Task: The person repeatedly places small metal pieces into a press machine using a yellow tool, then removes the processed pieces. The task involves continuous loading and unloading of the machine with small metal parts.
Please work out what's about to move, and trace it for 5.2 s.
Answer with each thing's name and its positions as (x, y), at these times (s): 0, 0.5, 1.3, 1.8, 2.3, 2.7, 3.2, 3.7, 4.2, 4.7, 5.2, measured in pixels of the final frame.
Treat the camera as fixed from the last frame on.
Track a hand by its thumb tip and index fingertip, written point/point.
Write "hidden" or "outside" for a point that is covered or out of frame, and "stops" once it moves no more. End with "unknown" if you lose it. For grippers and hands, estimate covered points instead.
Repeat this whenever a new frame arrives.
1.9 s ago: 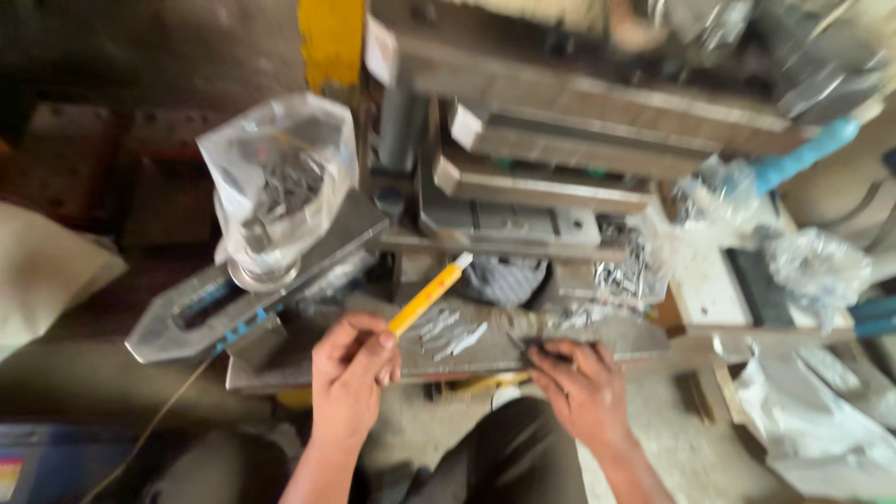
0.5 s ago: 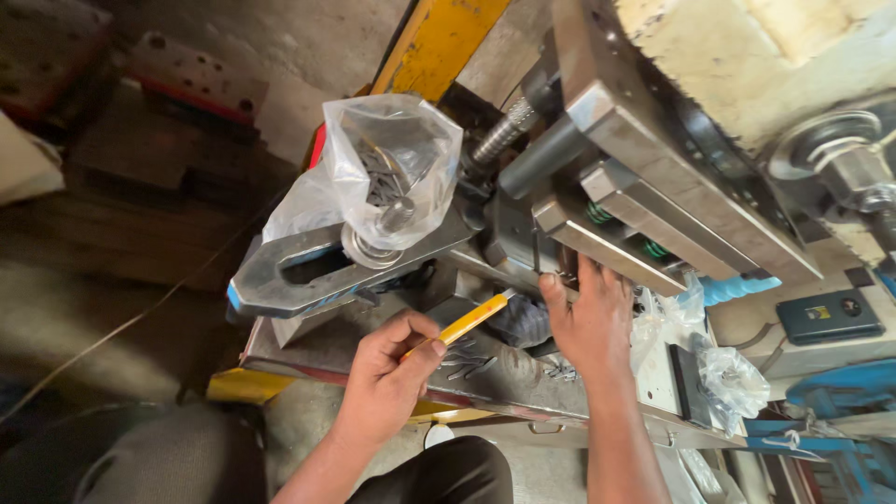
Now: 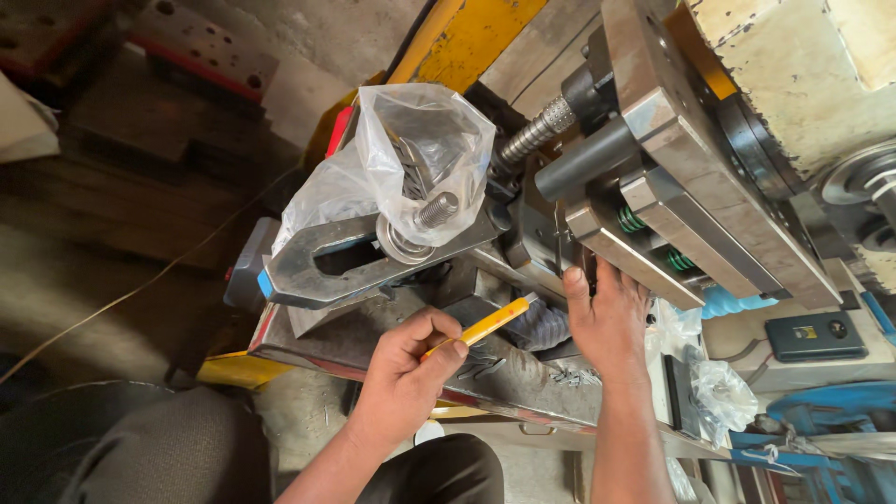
yellow flat tool with metal tip: (487, 325) (486, 326) (485, 323) (479, 318) (512, 251) (505, 255) (521, 256) (515, 247) (523, 273) (455, 278) (464, 284)
small thin metal piece: (559, 244) (557, 249) (555, 254) hidden hidden hidden hidden hidden hidden hidden (569, 274)
left hand: (464, 348)/(458, 350) (459, 350)/(458, 350) (456, 346)/(455, 349) (442, 346)/(439, 348) (488, 261)/(492, 262) (479, 273)/(479, 271) (497, 265)/(497, 264) (495, 246)/(492, 241) (509, 299)/(506, 298) (427, 325)/(420, 322) (447, 322)/(440, 326)
right hand: (571, 272)/(600, 238) (555, 287)/(603, 263) (557, 296)/(619, 255) (544, 322)/(605, 263) (523, 297)/(555, 220) (524, 292)/(544, 231) (535, 294)/(566, 230) (537, 295)/(572, 228) (529, 290)/(557, 228) (529, 289)/(540, 235) (578, 287)/(590, 285)

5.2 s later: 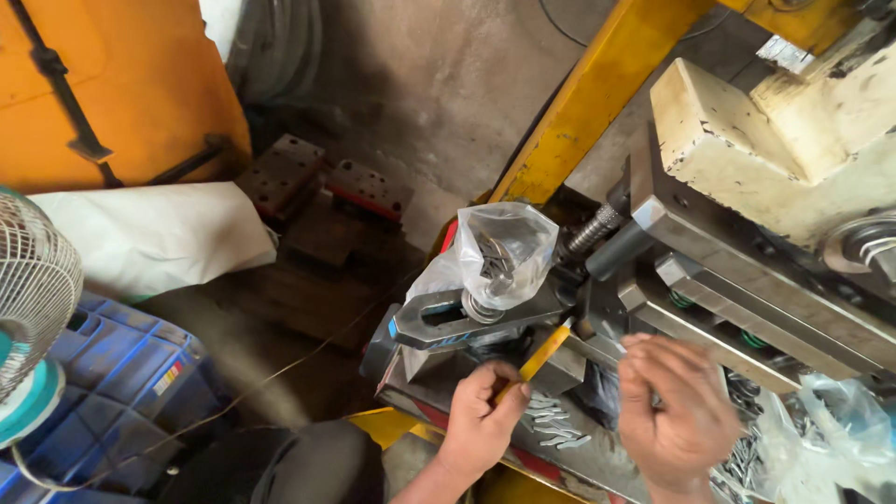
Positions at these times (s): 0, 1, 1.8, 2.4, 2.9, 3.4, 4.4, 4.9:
yellow flat tool with metal tip: (540, 356) (523, 360) (522, 364) (522, 364) (520, 364) (520, 367) (522, 365) (527, 367)
small thin metal piece: (612, 337) hidden hidden hidden (587, 436) hidden hidden hidden
small thin metal piece: hidden hidden hidden hidden hidden (581, 440) (644, 347) (633, 325)
left hand: (526, 389)/(520, 392) (506, 394)/(501, 389) (508, 395)/(502, 392) (504, 396)/(500, 392) (497, 400)/(491, 392) (499, 396)/(492, 390) (504, 396)/(501, 389) (508, 397)/(505, 391)
right hand: (622, 349)/(630, 347) (588, 350)/(614, 311) (589, 361)/(624, 320) (590, 358)/(642, 314) (602, 448)/(608, 433) (571, 490)/(588, 455) (648, 368)/(648, 355) (621, 340)/(645, 324)

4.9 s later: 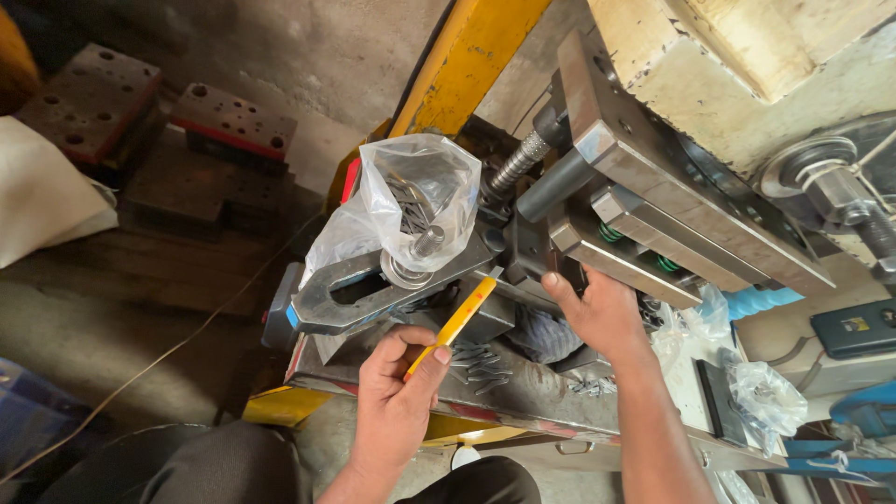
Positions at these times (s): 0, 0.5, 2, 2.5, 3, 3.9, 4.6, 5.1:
yellow flat tool with metal tip: (461, 318) (460, 317) (442, 331) (454, 329) (438, 322) (427, 325) (434, 332) (419, 322)
small thin metal piece: (554, 258) (554, 246) hidden hidden (541, 388) (547, 386) (549, 388) (548, 405)
left hand: (444, 353)/(440, 347) (444, 354)/(439, 345) (420, 373)/(415, 374) (431, 373)/(427, 372) (416, 354)/(411, 351) (405, 356)/(402, 357) (410, 361)/(403, 357) (391, 359)/(389, 361)
right hand: (546, 275)/(565, 255) (544, 279)/(566, 255) (525, 300)/(573, 251) (526, 303)/(569, 241) (535, 393)/(544, 377) (543, 390)/(545, 401) (546, 390)/(544, 400) (535, 398)/(540, 408)

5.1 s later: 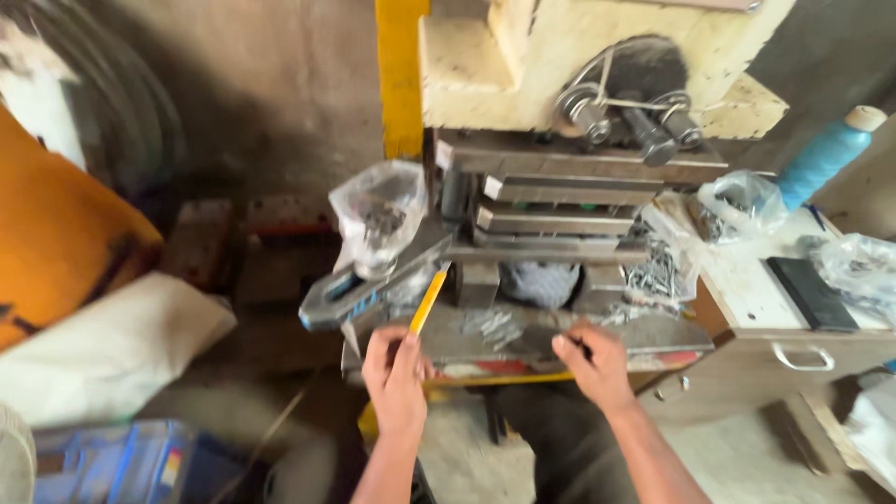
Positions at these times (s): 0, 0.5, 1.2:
yellow flat tool with metal tip: (426, 304) (464, 237) (478, 259)
left hand: (412, 339)/(412, 341) (449, 257)/(449, 255) (456, 283)/(456, 281)
right hand: (554, 337)/(565, 345) (552, 355)/(557, 352) (548, 365)/(558, 360)

